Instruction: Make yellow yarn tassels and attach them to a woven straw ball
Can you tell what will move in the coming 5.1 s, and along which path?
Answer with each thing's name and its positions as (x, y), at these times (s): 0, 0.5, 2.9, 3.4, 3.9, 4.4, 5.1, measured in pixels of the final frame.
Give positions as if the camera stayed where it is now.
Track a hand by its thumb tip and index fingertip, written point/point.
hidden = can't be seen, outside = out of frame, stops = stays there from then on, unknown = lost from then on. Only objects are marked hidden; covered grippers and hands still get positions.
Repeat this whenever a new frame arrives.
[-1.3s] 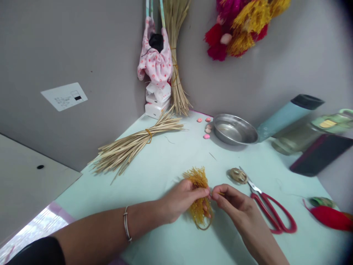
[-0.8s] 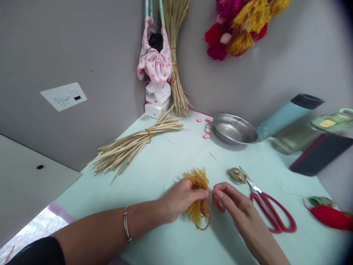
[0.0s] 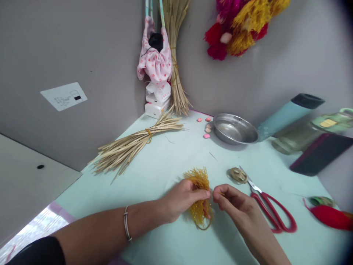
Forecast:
yellow yarn tassel: (200, 196) (198, 193) (199, 180) (194, 193) (213, 179) (208, 187) (217, 199)
left hand: (215, 195)/(212, 200) (213, 187)/(210, 194) (202, 182)/(210, 173) (208, 174)/(203, 175) (193, 162)/(191, 167) (211, 186)/(201, 172) (217, 196)/(211, 181)

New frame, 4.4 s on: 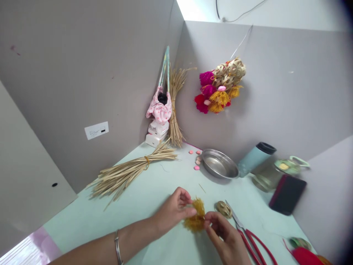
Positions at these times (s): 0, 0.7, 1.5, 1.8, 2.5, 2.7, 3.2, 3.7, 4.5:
yellow yarn tassel: (196, 216) (203, 229) (196, 224) (195, 223) (192, 219) (192, 220) (195, 228) (192, 224) (189, 217)
left hand: (198, 214)/(190, 201) (202, 225)/(198, 211) (201, 226)/(198, 212) (200, 224)/(197, 211) (195, 219)/(194, 209) (196, 221)/(195, 211) (199, 225)/(197, 215) (196, 216)/(195, 212) (194, 208)/(192, 203)
right hand: (202, 222)/(203, 222) (210, 215)/(209, 224) (217, 216)/(218, 211) (208, 225)/(207, 225) (209, 226)/(209, 224) (205, 228)/(204, 228) (206, 221)/(205, 226) (209, 225)/(209, 230) (207, 226)/(204, 224)

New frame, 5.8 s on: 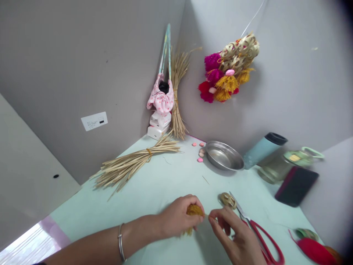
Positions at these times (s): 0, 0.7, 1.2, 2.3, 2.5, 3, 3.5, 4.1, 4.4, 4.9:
yellow yarn tassel: (193, 213) (190, 217) (190, 213) (202, 216) (202, 210) (204, 202) (199, 193) (216, 220) (215, 224) (209, 218)
left hand: (204, 221)/(203, 216) (201, 219)/(199, 213) (200, 217)/(199, 210) (203, 220)/(208, 227) (201, 214)/(202, 224) (216, 222)/(215, 243) (204, 203)/(208, 211) (211, 243)/(201, 230) (203, 222)/(199, 219) (202, 219)/(197, 218)
right hand: (211, 219)/(210, 225) (214, 214)/(212, 218) (212, 217)/(209, 221) (217, 220)/(214, 215) (217, 218)/(214, 211) (218, 215)/(217, 214) (208, 222)/(200, 213) (210, 213)/(210, 200) (210, 217)/(210, 201) (215, 213)/(212, 208)

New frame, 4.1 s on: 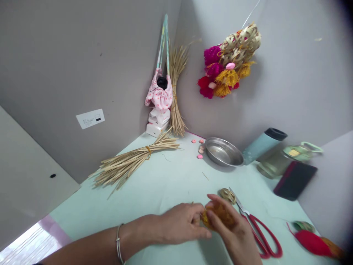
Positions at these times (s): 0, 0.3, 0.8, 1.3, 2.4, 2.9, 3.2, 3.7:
yellow yarn tassel: (217, 216) (216, 220) (209, 215) (210, 205) (218, 213) (208, 218) (201, 202) (197, 195)
red-handled scissors: (250, 220) (250, 220) (250, 220) (246, 218) (251, 222) (251, 222) (244, 220) (261, 216)
left hand: (211, 239)/(202, 227) (203, 218)/(199, 216) (202, 215)/(198, 214) (203, 203)/(198, 202) (196, 185)/(190, 194) (203, 230)/(204, 218) (198, 212)/(198, 221) (198, 204)/(196, 213)
right hand: (211, 210)/(210, 197) (211, 214)/(210, 197) (216, 209)/(213, 204) (252, 232)/(249, 225) (212, 210)/(212, 210) (203, 214)/(203, 215) (248, 217)/(247, 213) (251, 229)/(247, 202)

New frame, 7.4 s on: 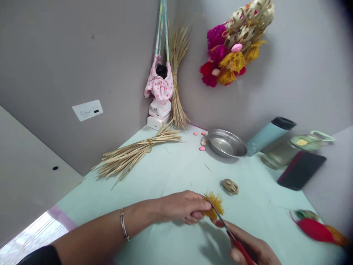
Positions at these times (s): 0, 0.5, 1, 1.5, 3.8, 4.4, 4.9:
yellow yarn tassel: (212, 206) (211, 209) (205, 214) (207, 214) (193, 173) (197, 175) (210, 177)
red-handled scissors: hidden hidden hidden (231, 236) (227, 206) stops
left hand: (215, 206)/(213, 223) (213, 212)/(209, 226) (212, 219)/(206, 229) (216, 211)/(213, 229) (200, 182)/(201, 184) (203, 183)/(206, 188) (220, 177)/(228, 186)

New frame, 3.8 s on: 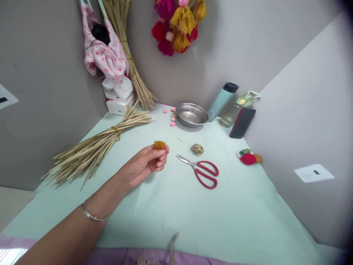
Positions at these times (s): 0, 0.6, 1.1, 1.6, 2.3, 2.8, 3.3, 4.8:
yellow yarn tassel: (159, 146) (164, 147) (175, 145) (172, 130) (206, 148) (209, 146) (190, 148) (180, 145)
bright pink bead: (173, 124) (173, 124) (173, 124) (173, 124) (174, 122) (190, 129) (189, 134) (173, 139)
left hand: (166, 151)/(169, 153) (170, 152)/(173, 155) (181, 141)/(188, 147) (177, 129)/(177, 129) (176, 122)/(177, 121) (194, 128)/(194, 126) (193, 132)/(192, 133) (175, 136)/(176, 137)

